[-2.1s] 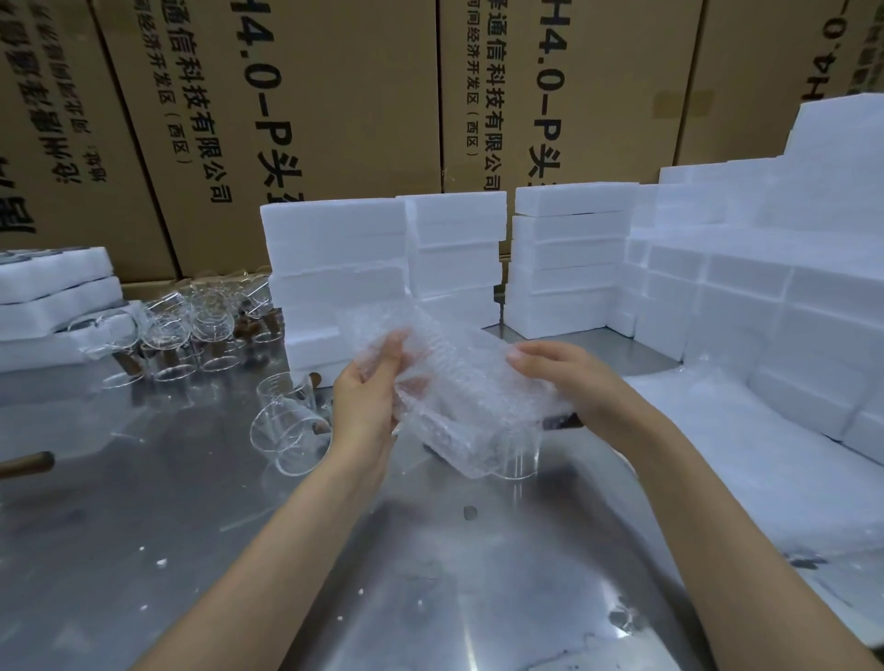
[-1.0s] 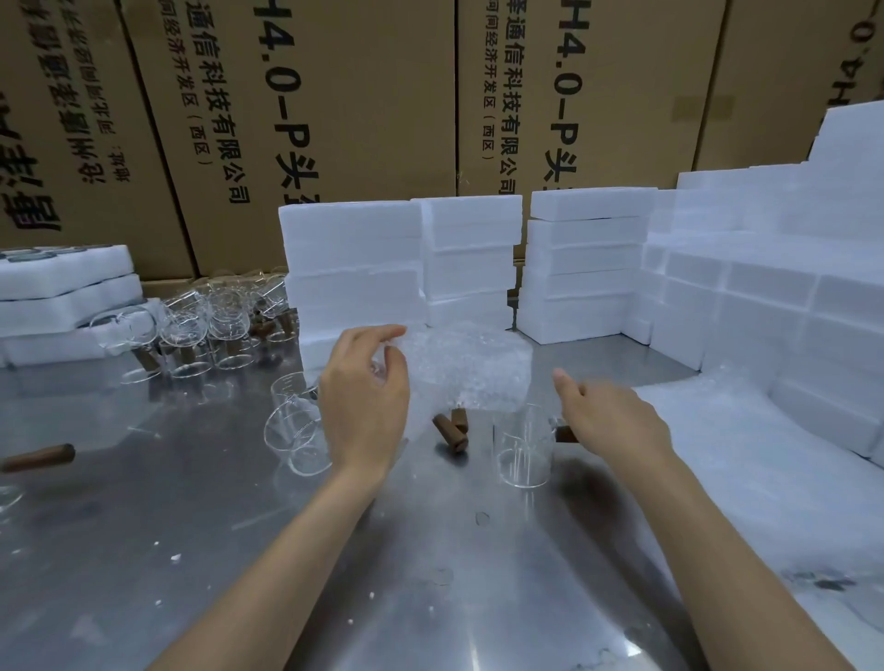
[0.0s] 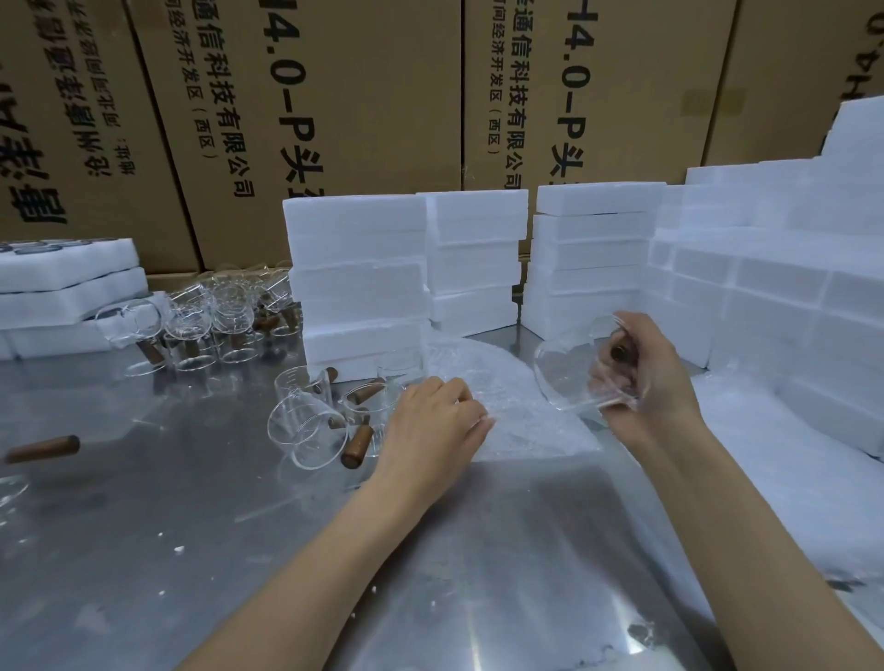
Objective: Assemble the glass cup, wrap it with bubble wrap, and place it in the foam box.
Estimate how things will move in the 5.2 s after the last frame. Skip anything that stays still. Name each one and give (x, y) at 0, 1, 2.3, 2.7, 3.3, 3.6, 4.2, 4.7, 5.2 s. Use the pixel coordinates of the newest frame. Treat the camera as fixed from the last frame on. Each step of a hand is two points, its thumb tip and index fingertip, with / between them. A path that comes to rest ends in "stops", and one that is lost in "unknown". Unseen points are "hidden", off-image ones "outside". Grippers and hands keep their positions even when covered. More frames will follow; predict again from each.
bubble wrap bag: (504, 401) (490, 370) (545, 399) (570, 408) (522, 389) (466, 320) (517, 353) (490, 383) (482, 400)
glass cup with wooden handle: (580, 371) (488, 354) hidden hidden (465, 378) (429, 360) (504, 424) (508, 435) (501, 442)
left hand: (493, 409)/(483, 411) (454, 343)/(459, 332) (459, 354)/(447, 327) (478, 409)/(485, 332) (495, 408)/(462, 335) (460, 341)/(432, 353) (529, 434)/(517, 400) (525, 426)/(528, 395) (521, 411)/(519, 393)
right hand: (608, 312)/(633, 345) (528, 336)/(529, 348) unknown

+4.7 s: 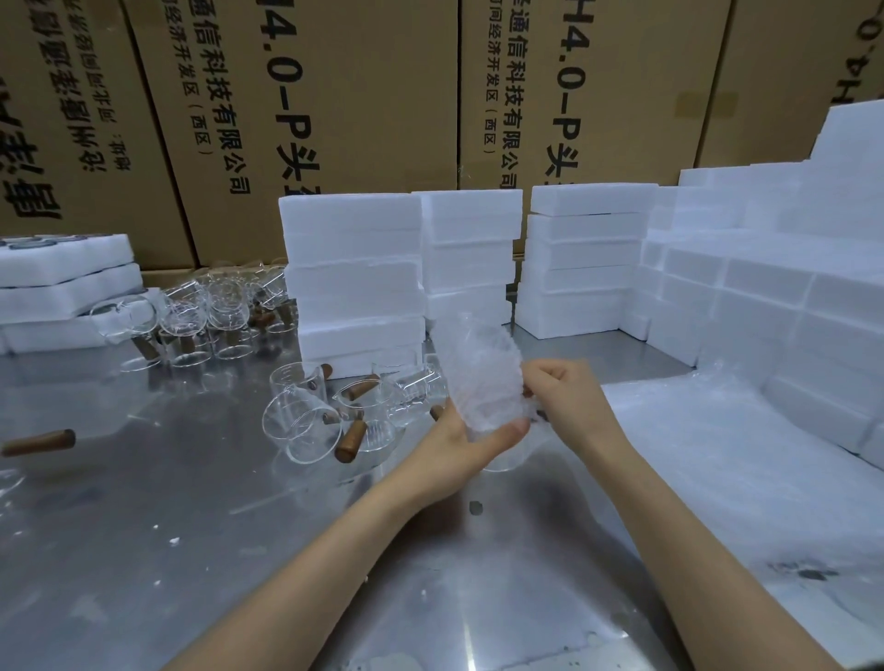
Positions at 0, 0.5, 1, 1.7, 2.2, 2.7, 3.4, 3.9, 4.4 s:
bubble wrap bag: (483, 380) (477, 397) (494, 413) (509, 432) (497, 447) (499, 449) stops
glass cup with wooden handle: (500, 432) (494, 439) (494, 442) (503, 443) (494, 452) (497, 454) (492, 466) stops
left hand: (516, 421)/(519, 392) (511, 407)/(510, 389) (509, 428)/(515, 393) (534, 432)/(486, 445) (517, 434)/(508, 434) (523, 450)/(505, 445) (504, 353)/(512, 378) (481, 240)/(441, 224) (468, 241)/(423, 221)
right hand: (513, 369)/(531, 411) (497, 366)/(533, 408) (505, 416)/(483, 405) (523, 366)/(496, 376) (514, 380)/(528, 414) (505, 370)/(484, 410) (544, 305)/(511, 327) (536, 249)/(530, 257) (526, 237)/(523, 231)

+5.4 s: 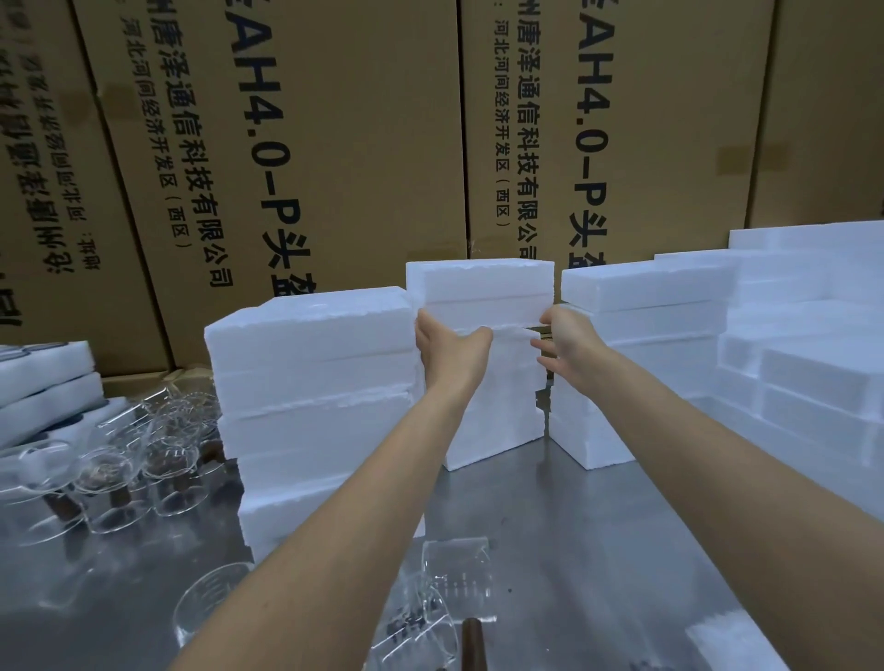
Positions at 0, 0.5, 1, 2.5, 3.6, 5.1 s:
bubble wrap bag: outside outside outside outside (579, 483) hidden
glass cup with wooden handle: outside outside outside outside (565, 484) hidden
white foam box lid: (482, 281) (519, 193) (615, 446) (670, 544) (772, 465) (628, 544)
white foam box base: (483, 314) (519, 242) (630, 528) outside outside outside
left hand: (480, 328)/(438, 309) (530, 261)/(483, 219) (598, 599)/(558, 515) (610, 579)/(547, 545) (622, 544)/(580, 445) (553, 517)/(547, 531)
right hand: (543, 324)/(538, 315) (618, 253)/(593, 235) (773, 555)/(731, 495) (745, 504)/(733, 501) (829, 532)/(804, 521) (739, 515)/(704, 482)

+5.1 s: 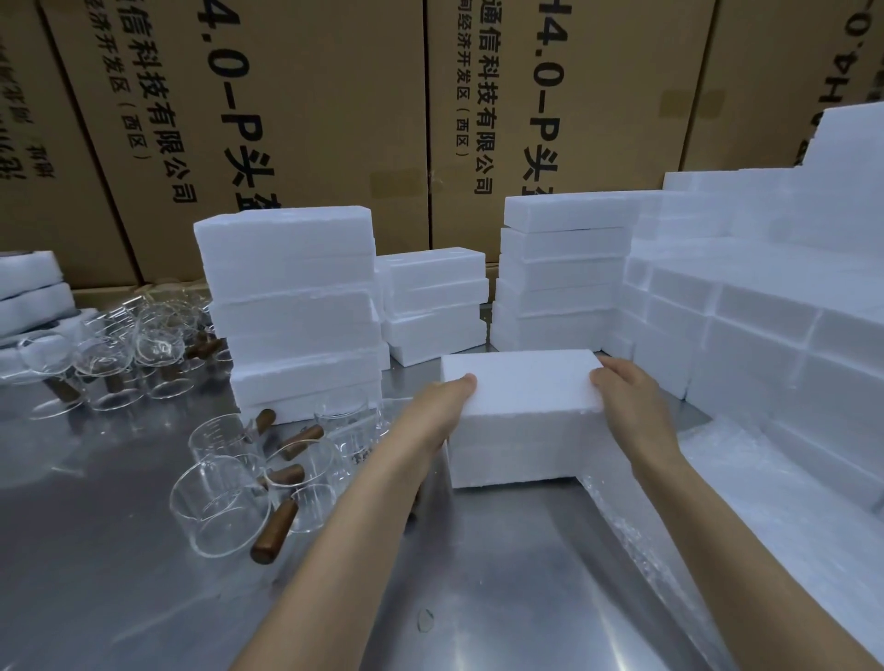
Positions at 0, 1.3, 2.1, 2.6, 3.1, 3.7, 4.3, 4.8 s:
white foam box lid: (525, 394) (578, 363) (591, 339) stops
white foam box base: (525, 461) (581, 405) (578, 375) (585, 375) (580, 374) (587, 376) stops
glass cup with wooden handle: (399, 419) (399, 419) (399, 419) (399, 419) (399, 419) (399, 419) (399, 419) (447, 404)
left hand: (473, 376)/(471, 392) (562, 389)/(529, 350) (566, 387)/(545, 365) (578, 396)/(530, 354) (568, 415)/(538, 375) (525, 412)/(515, 388) (439, 528)/(477, 527) (441, 496)/(463, 497)
right hand: (599, 371)/(583, 354) (633, 338)/(622, 334) (540, 348)/(562, 321) (535, 348)/(565, 319) (540, 348)/(568, 328) (531, 339)/(555, 318) (403, 429)/(416, 421) (455, 412)/(454, 417)

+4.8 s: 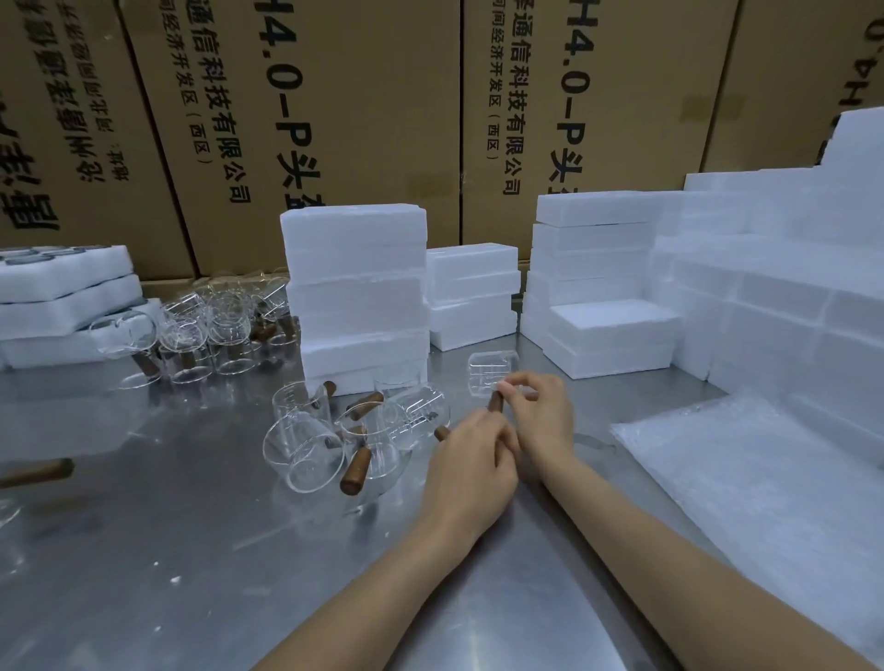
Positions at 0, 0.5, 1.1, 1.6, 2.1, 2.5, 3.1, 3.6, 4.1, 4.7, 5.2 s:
glass cup with wooden handle: (492, 375) (492, 370) (484, 387) (483, 398) (490, 407) (510, 393) (494, 404) (508, 386) (503, 389) (505, 375) (528, 369)
left hand: (494, 446)/(513, 447) (497, 407)/(453, 333) (519, 405)/(468, 359) (528, 409)/(493, 382) (478, 369)/(495, 376) (508, 405)/(508, 362) (537, 419)/(511, 378) (551, 418)/(520, 344) (516, 346)/(517, 369) (550, 376)/(513, 348) (535, 402)/(531, 323)
right hand: (500, 381)/(499, 386) (507, 398)/(510, 395) (518, 366)/(524, 410) (531, 369)/(539, 409) (538, 370)/(548, 404) (556, 379)/(547, 388) (542, 372)/(550, 405) (555, 376)/(551, 394) (542, 359)/(535, 415) (539, 378)/(544, 432) (535, 382)/(548, 418)

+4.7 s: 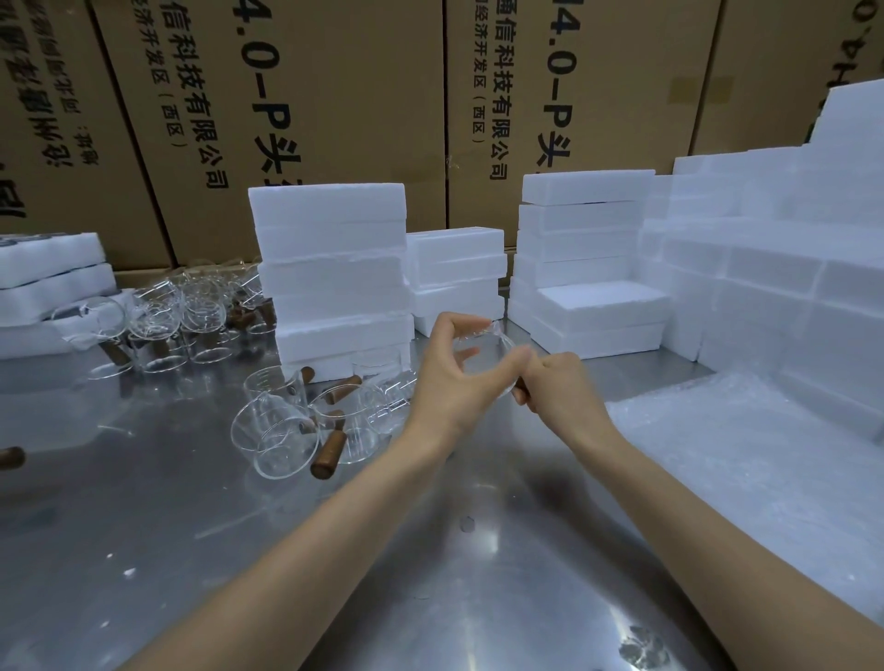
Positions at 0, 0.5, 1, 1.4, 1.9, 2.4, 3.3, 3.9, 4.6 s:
glass cup with wooden handle: (486, 353) (510, 345) (495, 364) (491, 357) (478, 362) (477, 361) (485, 323) (495, 324) (500, 326)
left hand: (532, 350)/(494, 323) (516, 376)/(512, 296) (497, 314)/(489, 325) (546, 360)/(499, 322) (497, 335)/(497, 351) (506, 372)/(504, 315) (505, 357)/(478, 273) (497, 351)/(467, 288) (502, 352)/(471, 290)
right hand: (522, 356)/(527, 409) (519, 360)/(531, 395) (521, 366)/(535, 407) (535, 354)/(536, 402) (514, 335)/(520, 384) (503, 365)/(534, 395) (524, 314)/(496, 327) (527, 312)/(489, 321) (523, 318)/(481, 357)

